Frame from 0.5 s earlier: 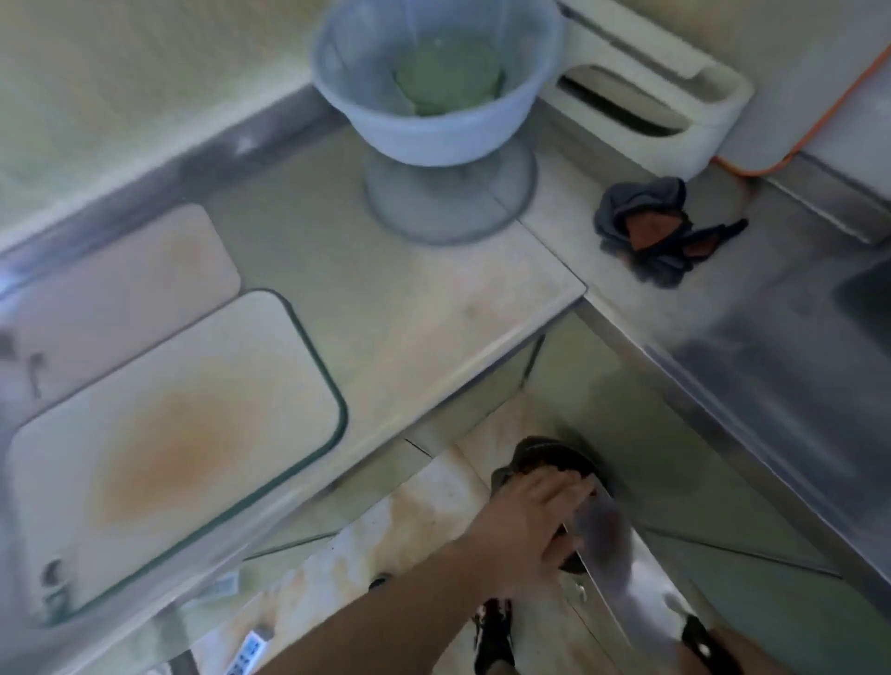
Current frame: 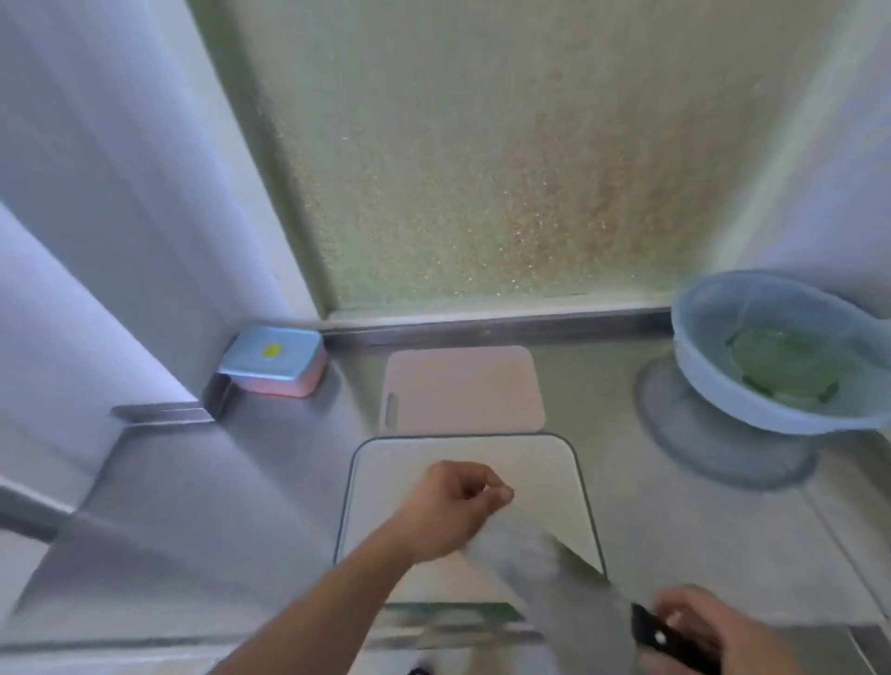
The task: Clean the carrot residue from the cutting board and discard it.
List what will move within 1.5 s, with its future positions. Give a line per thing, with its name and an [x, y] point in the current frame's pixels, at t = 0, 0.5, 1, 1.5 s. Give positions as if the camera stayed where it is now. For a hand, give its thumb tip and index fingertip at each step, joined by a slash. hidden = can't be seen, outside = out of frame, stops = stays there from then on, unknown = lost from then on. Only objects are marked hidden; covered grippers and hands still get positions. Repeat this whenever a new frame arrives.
cleaver with black handle: [578, 598] [469, 382] stops
left hand: [507, 492]/[506, 516] [364, 519]/[362, 485] [346, 541]/[361, 483] [348, 563]/[359, 491]
right hand: [677, 652]/[691, 650] [511, 385]/[516, 391] [516, 417]/[528, 393] [531, 495]/[557, 477]

